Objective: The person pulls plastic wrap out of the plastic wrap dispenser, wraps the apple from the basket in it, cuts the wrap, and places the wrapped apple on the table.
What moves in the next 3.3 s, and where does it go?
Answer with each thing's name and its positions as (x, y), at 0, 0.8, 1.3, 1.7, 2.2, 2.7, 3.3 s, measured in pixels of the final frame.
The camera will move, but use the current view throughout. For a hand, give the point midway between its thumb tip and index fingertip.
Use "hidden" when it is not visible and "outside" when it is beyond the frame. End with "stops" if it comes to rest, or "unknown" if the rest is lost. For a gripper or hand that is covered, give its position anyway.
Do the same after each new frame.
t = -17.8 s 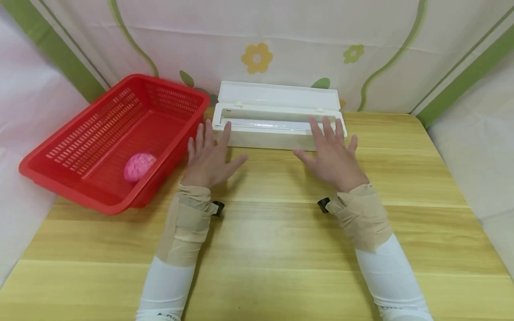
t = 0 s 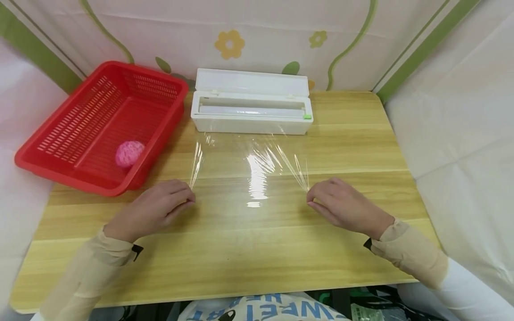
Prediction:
left hand: (192, 206) (197, 213) (198, 212) (195, 211) (196, 186) (201, 124) (197, 111)
right hand: (309, 204) (300, 211) (302, 214) (307, 213) (307, 184) (312, 130) (306, 119)

